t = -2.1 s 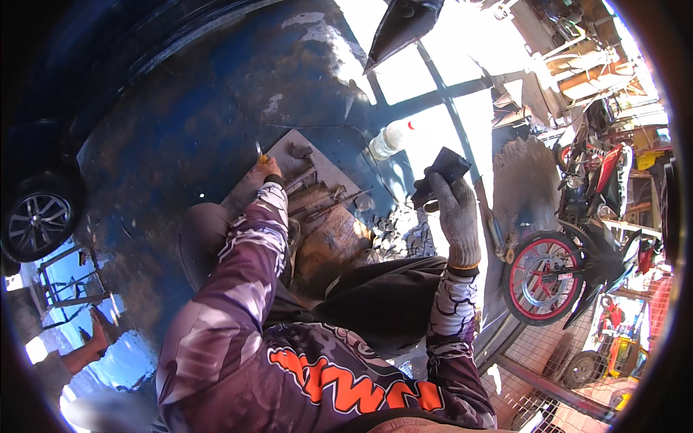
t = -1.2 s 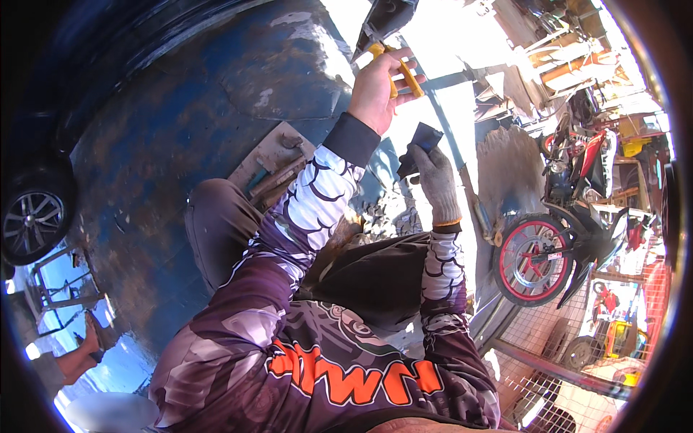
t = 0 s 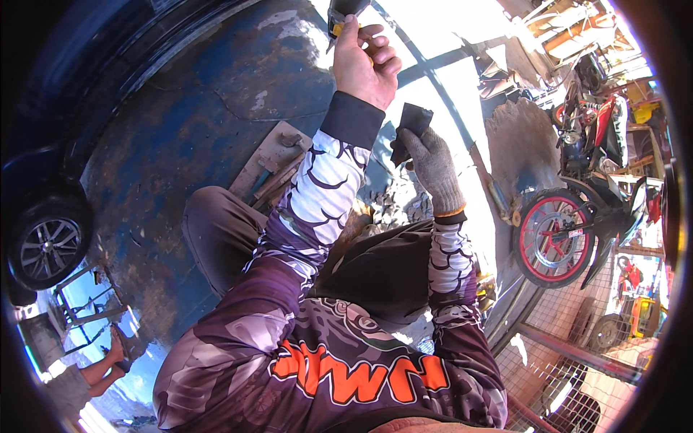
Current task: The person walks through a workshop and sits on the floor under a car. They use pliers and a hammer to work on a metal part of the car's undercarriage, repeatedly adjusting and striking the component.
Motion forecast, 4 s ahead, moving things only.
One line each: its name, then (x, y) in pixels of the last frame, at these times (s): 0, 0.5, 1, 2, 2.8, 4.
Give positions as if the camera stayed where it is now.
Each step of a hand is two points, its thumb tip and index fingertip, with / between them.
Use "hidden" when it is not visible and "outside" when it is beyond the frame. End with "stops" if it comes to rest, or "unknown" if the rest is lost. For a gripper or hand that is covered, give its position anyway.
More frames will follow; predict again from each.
yellow-handled pliers: (340, 29) (376, 49) (383, 40) (384, 53) (386, 38) (379, 39)
dark sheet metal piece: (410, 131) (410, 120) (422, 116) (419, 117) (423, 112) (424, 112)
left hand: (350, 19)/(373, 31) (359, 63)/(382, 55) (365, 42)/(383, 37) (367, 52)/(385, 49) (367, 33)/(387, 36) (360, 33)/(382, 36)
right hand: (407, 132)/(400, 136) (407, 128)/(403, 126) (421, 124)/(417, 133) (420, 125)/(414, 130) (422, 125)/(420, 122) (424, 126)/(421, 126)

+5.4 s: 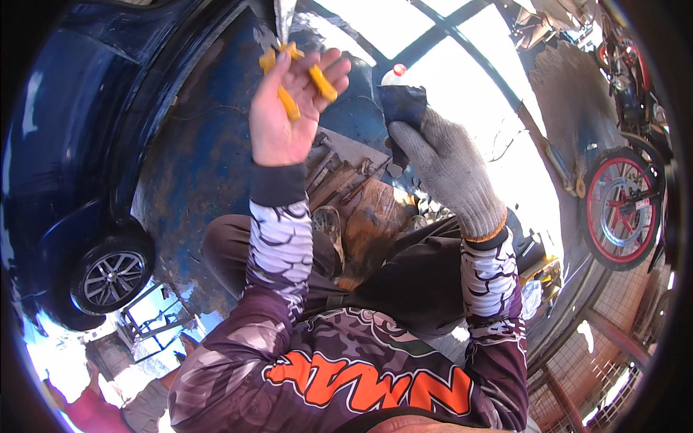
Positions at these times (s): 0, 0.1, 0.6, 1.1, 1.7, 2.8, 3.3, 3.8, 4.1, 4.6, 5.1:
yellow-handled pliers: (284, 63) (266, 96) (315, 162) (282, 162) (282, 175) stops
claw hammer: (322, 168) (322, 168) (322, 168) (322, 168) (315, 154) (204, 100) (205, 111) (190, 112) (189, 108) (184, 113) (172, 127)
dark sheet metal piece: (403, 113) (407, 112) (403, 105) (385, 106) (408, 113) outside outside outside outside stops
left hand: (279, 58)/(313, 59) (263, 92)/(294, 91) (321, 168)/(313, 169) (285, 171)/(279, 169) (321, 155)/(313, 158) (206, 97)/(224, 91) (194, 90)/(213, 83) (195, 97)/(210, 90) (202, 90)/(219, 87) (205, 94)/(220, 92) (196, 102)/(210, 96)
right hand: (401, 129)/(402, 126) (401, 129)/(403, 132) (400, 125)/(397, 122) (382, 124)/(382, 123) (398, 127)/(402, 129) outside outside outside outside outside outside

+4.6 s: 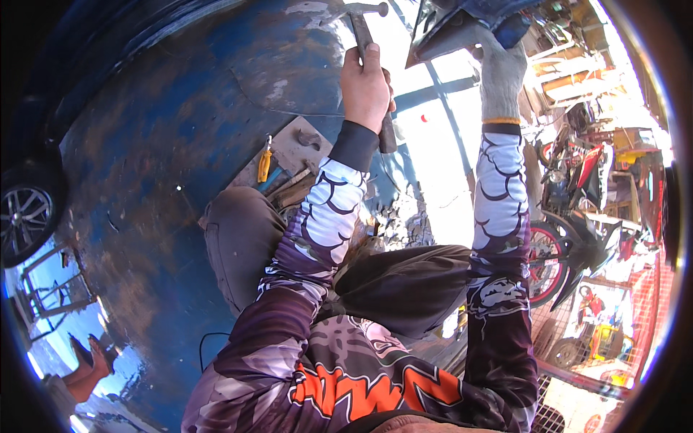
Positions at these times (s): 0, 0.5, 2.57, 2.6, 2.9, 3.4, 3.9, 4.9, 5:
claw hammer: (365, 45) (347, 44) (310, 182) stops
dark sheet metal piece: (512, 30) (513, 34) (454, 21) (451, 22) (448, 31) (457, 35) (446, 40) (449, 40) (452, 37)
left hand: (376, 46)/(379, 56) (368, 45)/(371, 51) (449, 25)/(441, 24) (445, 25)/(437, 23) (436, 30)/(431, 29) (442, 34)/(437, 34) (433, 30)/(428, 30) stops
right hand: (479, 30)/(482, 32) (478, 33)/(483, 28) (491, 75)/(485, 70) (489, 77)/(483, 73) (465, 67)/(472, 69) (481, 33)/(491, 38) (466, 37)/(482, 38) (466, 36)/(485, 45) (467, 39)/(484, 46)

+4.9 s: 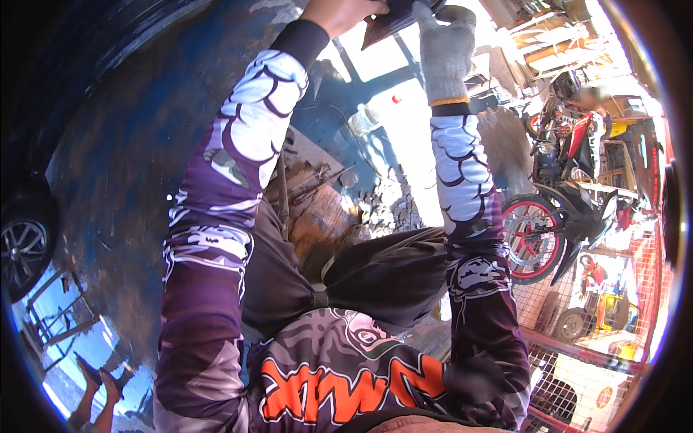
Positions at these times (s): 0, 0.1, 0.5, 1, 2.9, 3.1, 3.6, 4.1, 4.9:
yellow-handled pliers: (263, 161) (263, 161) (263, 161) (263, 161) (263, 161) (263, 161) (232, 152) (194, 83) (401, 176)
dark sheet metal piece: (398, 11) (402, 7) (402, 8) (392, 14) hidden (379, 122) (405, 135) (435, 139) (463, 174)
left hand: (381, 6)/(378, 5) (385, 5)/(379, 4) (389, 3)/(380, 1) (377, 1)/outside (378, 26)/(371, 28) (340, 87)/(334, 91) (240, 156)/(229, 158) (227, 92)/(222, 80) (448, 218)/(461, 215)
right hand: (416, 3)/(441, 10) (419, 6)/(440, 12) (421, 7)/(441, 15) (410, 5)/(427, 13) (417, 35)/(407, 33) (393, 89)/(370, 82) (440, 128)/(398, 104) (457, 131)/(423, 121) (466, 150)/(458, 177)

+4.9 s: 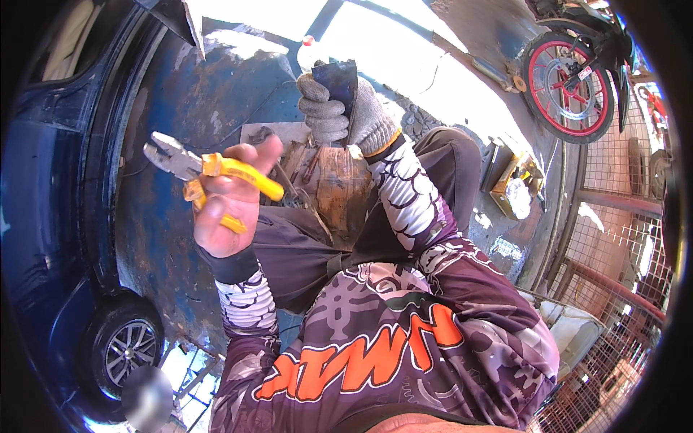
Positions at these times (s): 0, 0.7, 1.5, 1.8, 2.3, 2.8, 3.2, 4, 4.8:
yellow-handled pliers: (206, 176) (267, 140) (245, 134) (248, 134) (251, 135) (258, 142) (260, 142) (284, 159) (269, 120)
dark sheet metal piece: (338, 87) (323, 86) (303, 89) (302, 90) (305, 95) (306, 103) (304, 106) (314, 115) (329, 101)
left hand: (218, 200)/(232, 187) (266, 165)/(265, 143) (244, 148)/(254, 123) (253, 148)/(255, 129) (267, 144)/(245, 127) (263, 149)/(258, 130) (262, 152)/(261, 129) (268, 171)/(271, 150) (274, 135)/(266, 128)
right hand: (326, 60)/(326, 97) (311, 89)/(313, 59) (311, 78)/(304, 52) (307, 90)/(301, 51) (304, 88)/(299, 62) (306, 70)/(295, 74) (303, 94)/(290, 72) (299, 63)/(301, 90) (337, 62)/(316, 97)

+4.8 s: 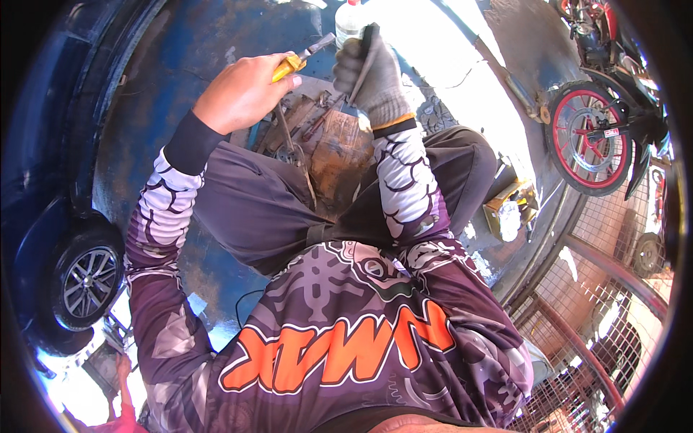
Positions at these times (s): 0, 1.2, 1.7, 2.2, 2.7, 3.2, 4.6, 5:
yellow-handled pliers: (293, 62) (291, 103) (280, 96) (306, 108) (308, 109) (306, 109) (234, 133) (187, 129)
dark sheet metal piece: (364, 61) (365, 58) (355, 51) (364, 55) (361, 56) (352, 67) (304, 73) (233, 12)
left hand: (294, 79)/(286, 71) (292, 115)/(282, 105) (279, 122)/(305, 110) (311, 124)/(309, 111) (310, 124)/(307, 111) (315, 127)/(299, 117) (240, 141)/(233, 136) (216, 53)/(221, 44)
right hand: (385, 25)/(353, 52) (396, 15)/(366, 37) (372, 21)/(362, 3) (387, 11)/(371, 8) (375, 26)/(368, 9) (331, 46)/(329, 20) (299, 78)/(290, 85) (225, 28)/(235, 24)

